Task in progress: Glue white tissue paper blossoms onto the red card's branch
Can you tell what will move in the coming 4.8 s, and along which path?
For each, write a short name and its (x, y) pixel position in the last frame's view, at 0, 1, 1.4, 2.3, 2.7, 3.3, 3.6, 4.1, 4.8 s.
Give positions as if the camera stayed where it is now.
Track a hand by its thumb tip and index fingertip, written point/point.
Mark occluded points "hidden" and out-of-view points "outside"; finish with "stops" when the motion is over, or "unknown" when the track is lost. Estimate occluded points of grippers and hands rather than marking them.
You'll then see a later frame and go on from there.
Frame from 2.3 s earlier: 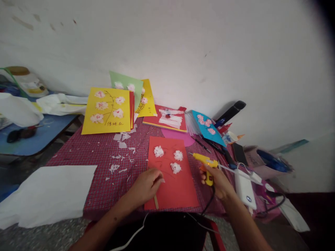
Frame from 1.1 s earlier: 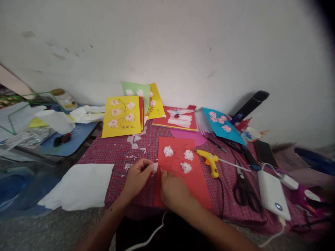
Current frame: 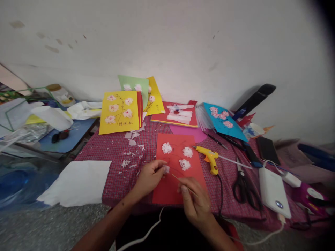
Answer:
pointed wooden stick: (184, 185) (183, 153) (178, 150) (178, 149) (178, 151) (176, 153) (176, 152) (176, 152) (213, 159)
small white tissue paper piece: (166, 169) (176, 164) (177, 163) (179, 164) (180, 165) hidden hidden hidden (182, 164)
left hand: (166, 167)/(169, 166) (175, 167)/(181, 163) (176, 165)/(178, 161) (175, 166)/(179, 166) (175, 167)/(178, 165) (176, 172)/(182, 171) (178, 174)/(184, 170) (178, 173)/(185, 170) (171, 171)/(176, 172)
right hand: (183, 189)/(177, 182) (179, 158)/(179, 164) (175, 153)/(178, 158) (179, 157)/(180, 160) (178, 157)/(180, 160) (178, 159)/(179, 162) (176, 160)/(178, 163) (176, 160)/(178, 163) (205, 158)/(200, 158)

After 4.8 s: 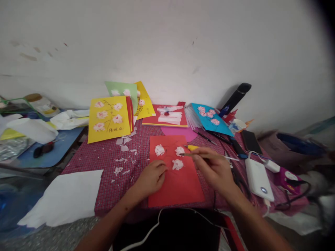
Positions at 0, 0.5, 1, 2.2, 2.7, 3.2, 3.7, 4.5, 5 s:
pointed wooden stick: (200, 155) (200, 178) (193, 180) (191, 184) (192, 184) (194, 183) (185, 169) (187, 158) (190, 180)
left hand: (164, 172)/(170, 172) (171, 173)/(174, 171) (168, 172)/(171, 172) (168, 172)/(172, 169) (169, 172)/(173, 169) (169, 173)/(174, 168) (159, 182)/(164, 178) (138, 181)/(143, 177) (142, 180)/(147, 176)
right hand: (194, 156)/(190, 156) (199, 178)/(196, 176) (192, 183)/(188, 178) (189, 185)/(184, 181) (188, 184)/(183, 180) (193, 184)/(188, 181) (184, 170)/(181, 168) (181, 160)/(181, 163) (185, 178)/(178, 175)

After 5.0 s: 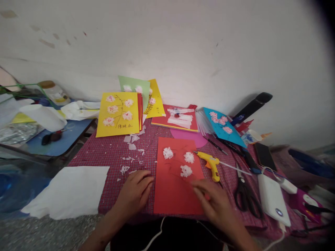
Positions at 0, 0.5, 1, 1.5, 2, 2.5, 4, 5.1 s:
yellow hot glue gun: (211, 162) (211, 162) (210, 161) (231, 159) (211, 148) (189, 152) hidden (187, 160)
pointed wooden stick: (203, 192) (181, 202) stops
left hand: (149, 183)/(155, 179) (174, 176)/(180, 173) (175, 177)/(182, 175) (174, 177)/(180, 176) (175, 178)/(182, 175) (175, 182)/(185, 175) stops
right hand: (196, 189)/(189, 184) (182, 206)/(172, 196) (214, 169)/(217, 170) (222, 168)/(221, 166) (207, 156)/(207, 154) (196, 156)/(196, 157) unknown

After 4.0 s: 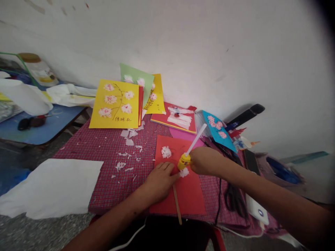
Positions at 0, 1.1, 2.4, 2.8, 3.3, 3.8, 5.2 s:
yellow hot glue gun: hidden (186, 161) (188, 164) (197, 159) (216, 158) (206, 158) (209, 159)
pointed wooden stick: (176, 202) (176, 202) (176, 202) (176, 202) (176, 202) (176, 202) (192, 201)
left hand: (172, 182)/(182, 175) (172, 182)/(181, 175) (173, 181)/(182, 174) (173, 181)/(181, 175) (172, 179)/(180, 174) (144, 191)/(153, 185) (125, 139)/(124, 142)

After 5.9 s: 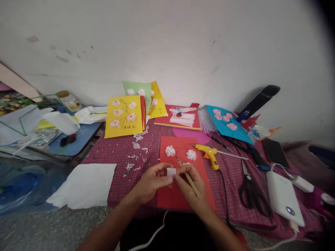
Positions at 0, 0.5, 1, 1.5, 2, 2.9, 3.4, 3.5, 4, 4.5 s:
pointed wooden stick: (189, 178) (202, 197) (194, 191) (189, 166) (185, 152) (180, 151) (179, 153) stops
small white tissue paper piece: (171, 172) (172, 171) (173, 174) (176, 169) (177, 165) (180, 165) hidden hidden hidden hidden
left hand: (174, 178)/(174, 169) (172, 169)/(174, 171) (173, 174)/(177, 173) (176, 170)/(177, 174) (178, 167)/(179, 166) (181, 166)/(181, 168) (179, 168)/(182, 169) (180, 169)/(184, 169) (180, 168)/(182, 170) (176, 171)/(178, 173)
right hand: (177, 175)/(180, 175) (192, 188)/(183, 178) (186, 187)/(178, 179) (182, 165)/(179, 168) (179, 157)/(180, 162) (181, 157)/(183, 161) (181, 158)/(182, 161) (181, 158)/(182, 161) (179, 158)/(181, 161) (178, 159)/(179, 162)

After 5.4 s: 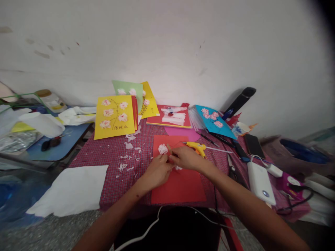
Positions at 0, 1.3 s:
pointed wooden stick: (170, 151) (205, 175)
left hand: (170, 168)/(177, 167) (172, 174)/(173, 176)
right hand: (172, 156)/(174, 160) (204, 176)/(199, 169)

